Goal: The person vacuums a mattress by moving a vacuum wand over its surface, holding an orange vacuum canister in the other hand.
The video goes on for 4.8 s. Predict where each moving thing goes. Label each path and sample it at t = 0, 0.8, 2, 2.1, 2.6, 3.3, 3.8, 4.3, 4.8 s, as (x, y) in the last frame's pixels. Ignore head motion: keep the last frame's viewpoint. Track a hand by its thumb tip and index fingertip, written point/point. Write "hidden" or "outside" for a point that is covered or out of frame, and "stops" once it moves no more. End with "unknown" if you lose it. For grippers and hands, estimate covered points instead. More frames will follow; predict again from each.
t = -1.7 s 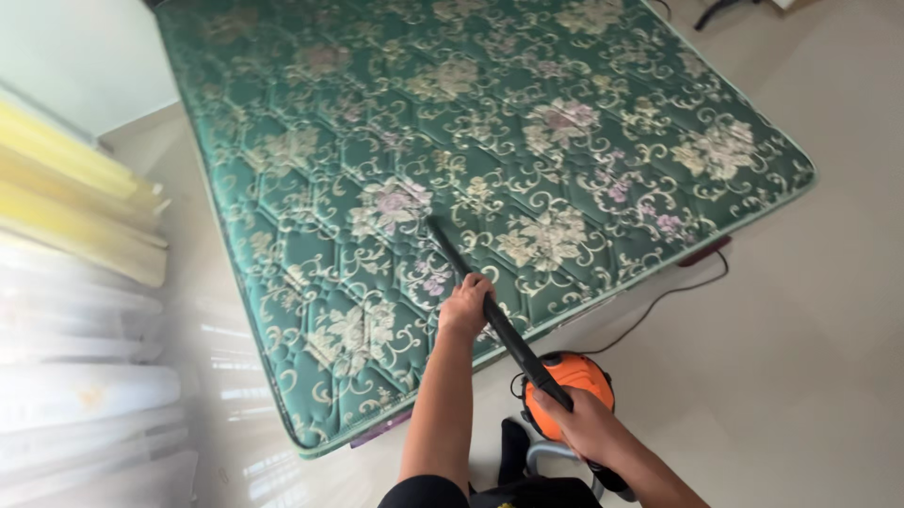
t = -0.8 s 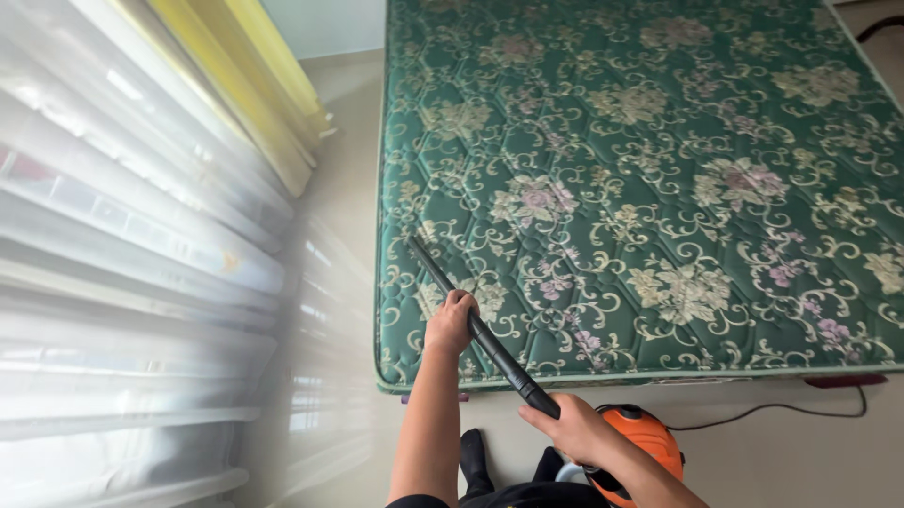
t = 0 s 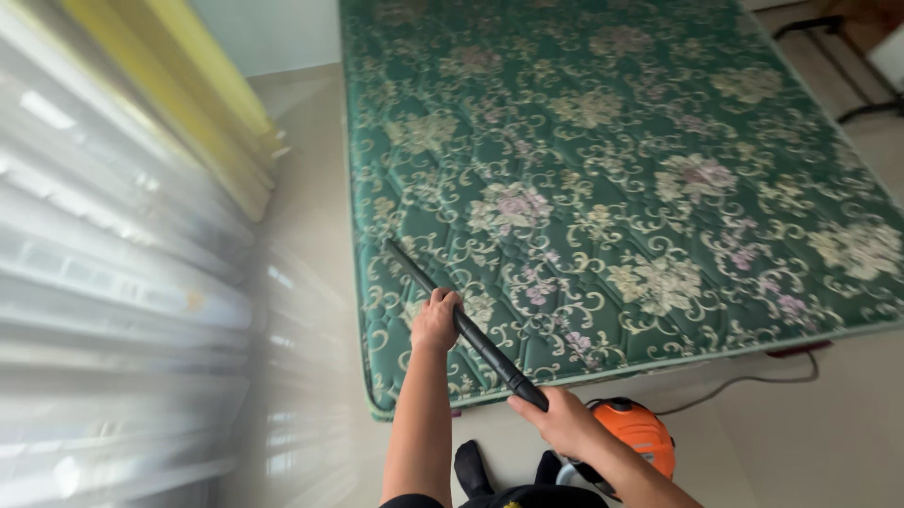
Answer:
black vacuum wand with hose: (468, 329) (520, 327) (694, 314) (699, 314) (675, 287) (575, 259) (513, 270) (500, 279) (539, 261)
left hand: (456, 318)/(460, 308) (515, 325)/(523, 311) (677, 311)/(691, 302) (684, 312)/(696, 304) (658, 284)/(670, 274) (561, 261)/(565, 250) (498, 267)/(498, 258) (483, 283)/(484, 270) (523, 260)/(526, 249)
right hand: (511, 400)/(536, 419) (542, 411)/(561, 444) (708, 389)/(706, 423) (714, 387)/(710, 420) (695, 351)/(697, 380) (612, 321)/(633, 343) (566, 320)/(589, 336) (561, 320)/(584, 331) (595, 311)/(617, 329)

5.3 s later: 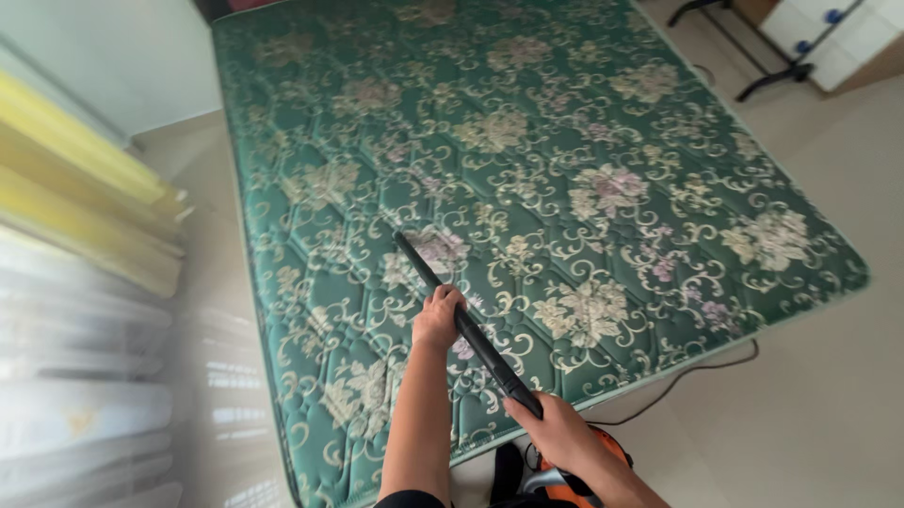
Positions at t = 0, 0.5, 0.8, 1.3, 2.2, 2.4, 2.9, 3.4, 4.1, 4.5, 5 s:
black vacuum wand with hose: (466, 325) (530, 321) (577, 324) (628, 336) (493, 303) (457, 303) (384, 326) (343, 347) (370, 347) (444, 328) (496, 337)
left hand: (460, 319)/(462, 307) (523, 312)/(528, 299) (567, 316)/(577, 305) (619, 329)/(627, 320) (489, 297)/(492, 284) (454, 298)/(456, 285) (379, 319)/(381, 308) (340, 343)/(338, 328) (366, 342)/(366, 329) (436, 323)/(440, 310) (492, 323)/(496, 313)
right hand: (508, 403)/(528, 430) (556, 407)/(563, 432) (596, 412)/(602, 444) (636, 423)/(635, 457) (523, 381)/(538, 406) (493, 376)/(512, 399) (432, 387)/(460, 402) (399, 400)/(429, 407) (427, 403)/(454, 416) (488, 402)/(507, 424) (523, 422)/(534, 453)

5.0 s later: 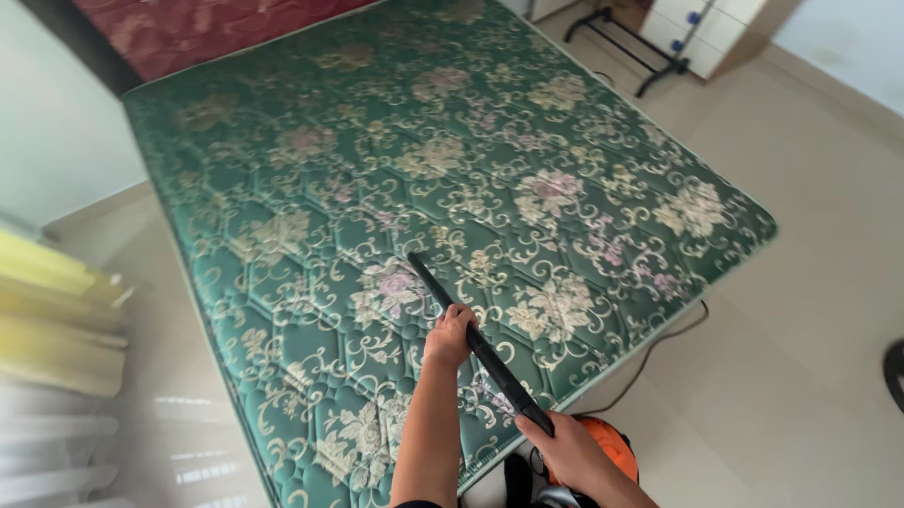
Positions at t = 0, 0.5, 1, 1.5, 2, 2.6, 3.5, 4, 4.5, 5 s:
black vacuum wand with hose: (479, 344) (544, 348) (559, 357) (473, 364) (418, 395) (382, 463) (477, 426) (532, 406) (601, 398) (656, 418)
left hand: (472, 334)/(474, 323) (539, 342)/(543, 330) (552, 353)/(561, 340) (469, 355)/(473, 343) (414, 385)/(415, 368) (375, 451)/(371, 438) (457, 413)/(458, 398) (516, 395)/(517, 381) (583, 388)/(588, 375) (641, 398)/(646, 391)
right hand: (519, 419)/(535, 448) (568, 433)/(582, 471) (572, 446)/(590, 489) (499, 453)/(521, 479) (471, 480)/(502, 499) outside (556, 502)/outside (602, 499)/outside (656, 505)/outside outside

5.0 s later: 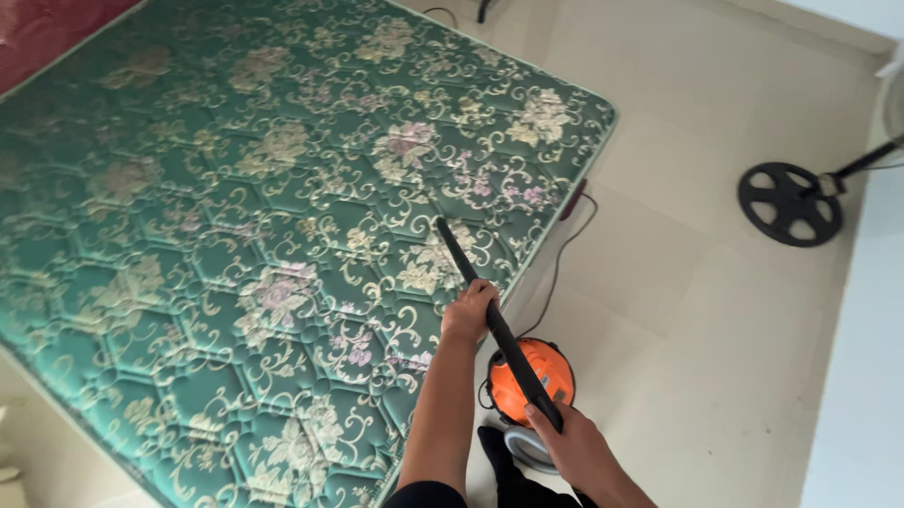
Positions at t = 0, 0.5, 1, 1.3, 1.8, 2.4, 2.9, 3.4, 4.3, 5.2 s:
black vacuum wand with hose: (497, 323) (459, 343) (373, 398) (330, 437) (274, 484) outside outside (400, 453) (459, 392) (493, 408)
left hand: (493, 310)/(495, 303) (456, 335)/(458, 320) (376, 381)/(375, 365) (337, 416)/(335, 401) (278, 461)/(270, 446) outside outside (389, 447)/(382, 428) (449, 375)/(449, 361) (489, 389)/(492, 377)
right hand: (530, 408)/(544, 441) (492, 431)/(515, 460) (411, 493)/outside outside outside outside outside (492, 503)/(525, 498) (520, 483)/(533, 491) outside

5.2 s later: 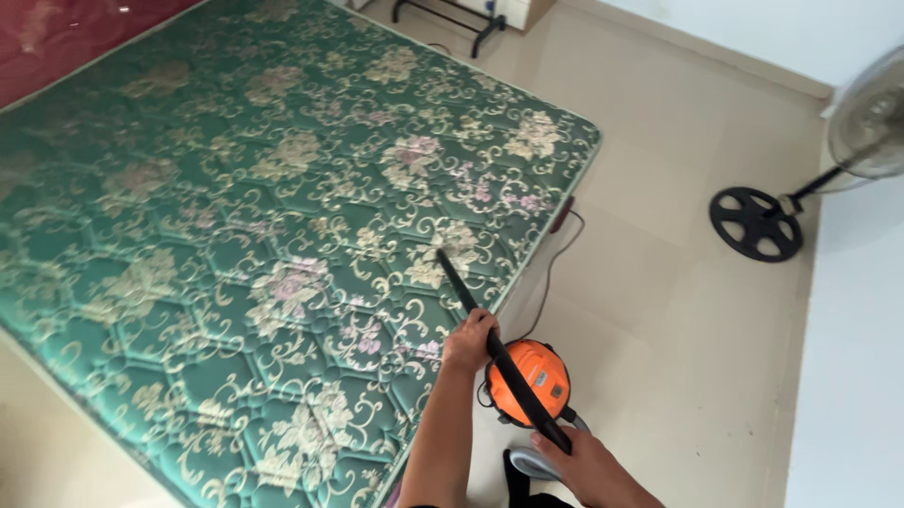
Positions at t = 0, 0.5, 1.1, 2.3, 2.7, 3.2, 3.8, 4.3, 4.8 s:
black vacuum wand with hose: (499, 351) (470, 380) (463, 413) outside outside (444, 483) (468, 471) (513, 449) (563, 430)
left hand: (493, 344)/(495, 332) (463, 372)/(463, 360) (452, 410)/(445, 393) outside outside/(404, 506) (440, 484)/(420, 462) (455, 446)/(450, 436) (497, 422)/(496, 412) (546, 411)/(547, 398)
right hand: (536, 439)/(542, 452) (534, 465)/(548, 481) (550, 484)/(563, 481) outside outside outside outside outside outside

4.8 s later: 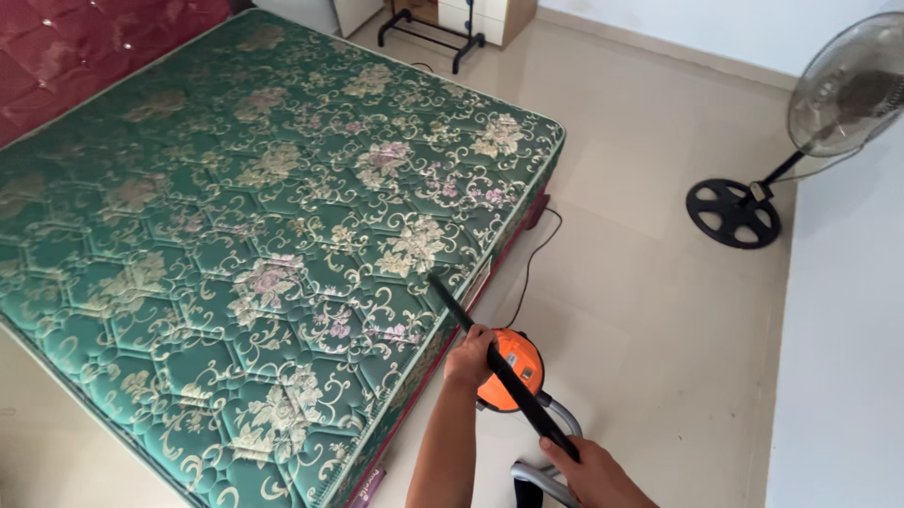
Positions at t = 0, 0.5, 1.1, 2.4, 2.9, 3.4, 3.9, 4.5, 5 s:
black vacuum wand with hose: (501, 367) (489, 384) (433, 431) (449, 494) (498, 444) (547, 417) (577, 418) (529, 477) outside
left hand: (493, 357)/(494, 346) (483, 377)/(485, 365) (425, 419)/(425, 405) (428, 487)/(420, 476) (477, 438)/(471, 428) (530, 407)/(527, 392) (561, 403)/(562, 391) (516, 466)/(518, 452) outside/(478, 504)
right hand: (544, 440)/(557, 470) (530, 466)/(548, 497) outside outside/(575, 507) (592, 484)/(615, 489) (626, 482)/(646, 496) (641, 497)/outside outside outside

